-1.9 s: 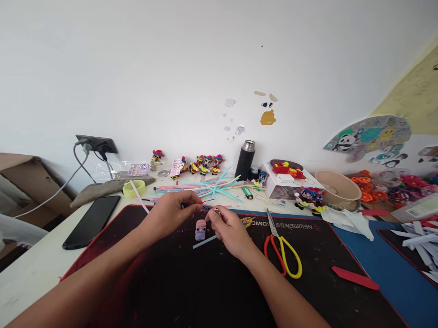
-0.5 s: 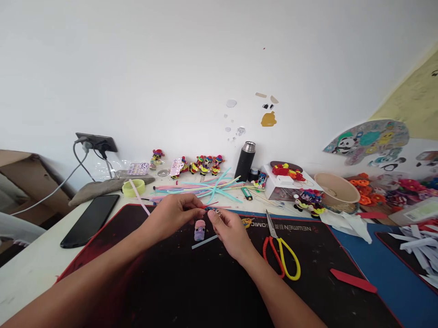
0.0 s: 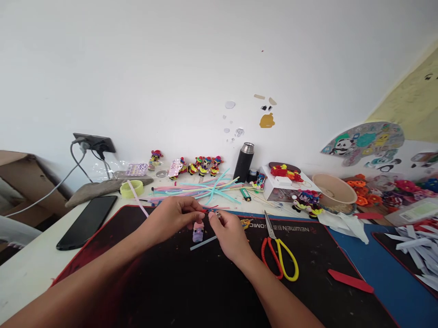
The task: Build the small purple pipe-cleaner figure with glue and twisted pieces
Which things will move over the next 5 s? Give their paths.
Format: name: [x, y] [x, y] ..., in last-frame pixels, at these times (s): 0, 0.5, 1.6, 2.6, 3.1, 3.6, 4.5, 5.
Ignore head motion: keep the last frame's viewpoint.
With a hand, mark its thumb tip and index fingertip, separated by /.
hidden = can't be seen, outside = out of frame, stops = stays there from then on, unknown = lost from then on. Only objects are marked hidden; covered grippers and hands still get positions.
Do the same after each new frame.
red lighter: [216, 215] [218, 215] [218, 216] [218, 216] [219, 215] [219, 214] [220, 214] [196, 240]
thin pipe-cleaner wire piece: [207, 210] [208, 210] [209, 213] [208, 213] [209, 213] [208, 209] [207, 208] [198, 200]
left hand: [207, 214]/[204, 218] [206, 214]/[203, 218] [208, 217]/[203, 221] [207, 216]/[204, 220] [207, 217]/[203, 220] [208, 212]/[203, 222] [208, 212]/[202, 221] [198, 203]/[196, 209]
right hand: [210, 211]/[217, 227] [211, 211]/[218, 227] [210, 213]/[216, 228] [212, 214]/[217, 227] [212, 213]/[216, 227] [210, 210]/[216, 225] [213, 209]/[218, 226] [180, 244]/[186, 254]

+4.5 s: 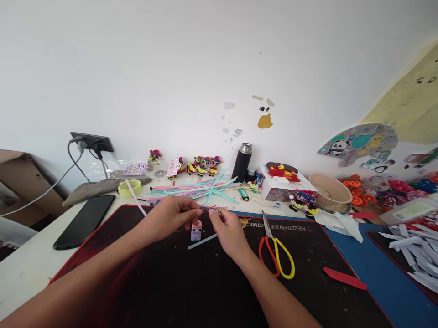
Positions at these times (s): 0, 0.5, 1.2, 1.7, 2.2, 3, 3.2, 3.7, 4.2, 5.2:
scissors with red and yellow handles: [273, 247] [273, 247] [273, 247] [273, 247] [270, 245] [279, 259] [283, 261] [255, 283] [210, 274] [212, 260]
red lighter: [218, 213] [198, 238] [162, 249] [169, 252] stops
thin pipe-cleaner wire piece: [205, 208] [196, 199] [190, 194] [191, 199] [197, 206] [199, 208] [199, 208] [198, 208] [190, 195] [198, 212]
left hand: [206, 212]/[200, 221] [196, 202]/[194, 208] [186, 198]/[185, 205] [188, 202]/[186, 210] [194, 210]/[191, 216] [195, 212]/[191, 219] [196, 213]/[192, 220] [196, 212]/[192, 219] [186, 196]/[185, 204] [196, 214]/[192, 221]
right hand: [211, 209]/[216, 225] [178, 243]/[184, 253] [142, 263]/[147, 245] [222, 253]/[221, 249] [272, 254]/[274, 246] [272, 254]/[274, 251] [273, 250]/[276, 253] [257, 293]/[233, 253] [213, 274]/[195, 257] [198, 245]/[197, 249]

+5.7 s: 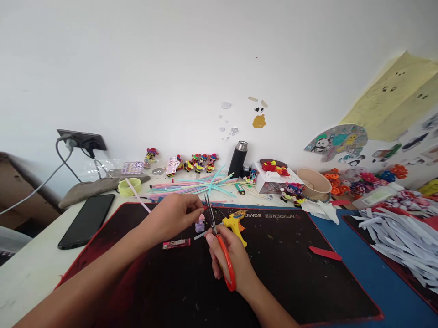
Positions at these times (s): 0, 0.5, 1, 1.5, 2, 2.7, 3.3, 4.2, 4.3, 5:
scissors with red and yellow handles: [220, 244] [219, 245] [208, 246] [194, 251] [189, 253] [184, 250] [179, 253] [178, 252] [177, 252] [220, 246]
thin pipe-cleaner wire piece: [207, 208] [205, 210] [196, 213] [184, 218] [183, 220] [182, 225] [181, 227] [185, 229] [182, 228] hidden
left hand: [205, 209]/[200, 217] [202, 212]/[198, 220] [193, 214]/[191, 221] [183, 218]/[177, 227] [179, 221]/[177, 228] [177, 225]/[175, 231] [176, 228]/[174, 231] [179, 227]/[178, 233] [177, 225]/[175, 231] [182, 220]/[186, 213]
right hand: [207, 232]/[205, 237] [202, 234]/[205, 243] [191, 238]/[197, 246] [180, 244]/[187, 250] [181, 251]/[183, 251] [180, 254]/[182, 255] [181, 256]/[183, 255] [179, 257]/[182, 257] [178, 258]/[181, 258] [226, 237]/[224, 247]

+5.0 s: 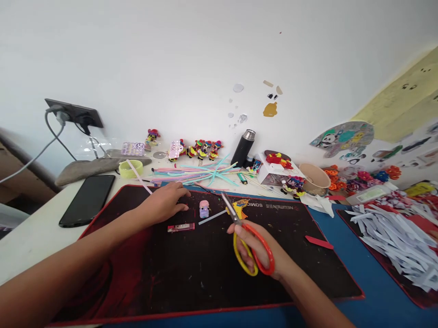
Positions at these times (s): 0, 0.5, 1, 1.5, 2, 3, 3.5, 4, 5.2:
scissors with red and yellow handles: [246, 236] [273, 221] [287, 215] stops
yellow hot glue gun: [237, 210] [237, 210] [237, 210] [233, 213] [238, 205] [253, 208] stops
thin pipe-cleaner wire piece: hidden hidden [206, 205] [205, 212] [214, 205] [221, 191] [223, 191] [219, 192] [220, 195]
left hand: [187, 205]/[190, 199] [192, 210]/[192, 215] [207, 204]/[201, 209] [206, 212]/[201, 217] [214, 205]/[209, 209] [222, 193]/[218, 195] [222, 193]/[220, 195] [218, 192]/[217, 194] [218, 196]/[215, 199]
right hand: [235, 224]/[230, 234] [263, 221]/[265, 215] [244, 221]/[244, 219] [238, 227]/[237, 221] [246, 206]/[244, 205] [223, 190]/[220, 193] [227, 188]/[224, 192] [223, 193]/[221, 195] [223, 197]/[222, 199]

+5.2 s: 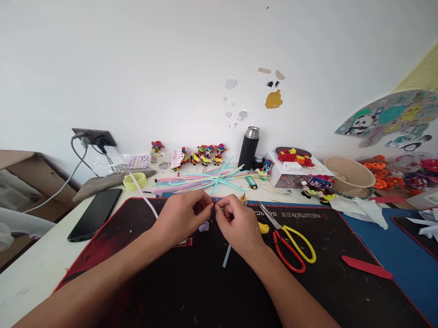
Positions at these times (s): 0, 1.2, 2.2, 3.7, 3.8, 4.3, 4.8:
right hand: [218, 207]/[218, 210] [215, 210]/[214, 213] [219, 208]/[221, 210] [216, 202]/[216, 207] [216, 202]/[215, 205] [214, 208]/[215, 201] [214, 207]/[212, 200]

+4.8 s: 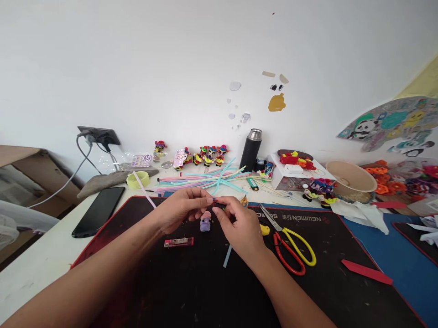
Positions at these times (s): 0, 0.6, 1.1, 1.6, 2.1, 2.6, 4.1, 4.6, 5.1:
left hand: [217, 199]/[209, 206] [218, 204]/[209, 211] [214, 208]/[208, 213] [213, 208]/[208, 213] [216, 207]/[206, 215] [216, 206]/[208, 214] [215, 206]/[208, 213] [238, 230]/[243, 207] [248, 220]/[237, 216]
right hand: [216, 207]/[215, 201] [215, 209]/[213, 206] [213, 211]/[212, 211] [212, 212]/[212, 212] [213, 211]/[213, 210] [214, 211]/[213, 212] [215, 210]/[212, 208] [213, 215]/[211, 218] [214, 214]/[211, 216]

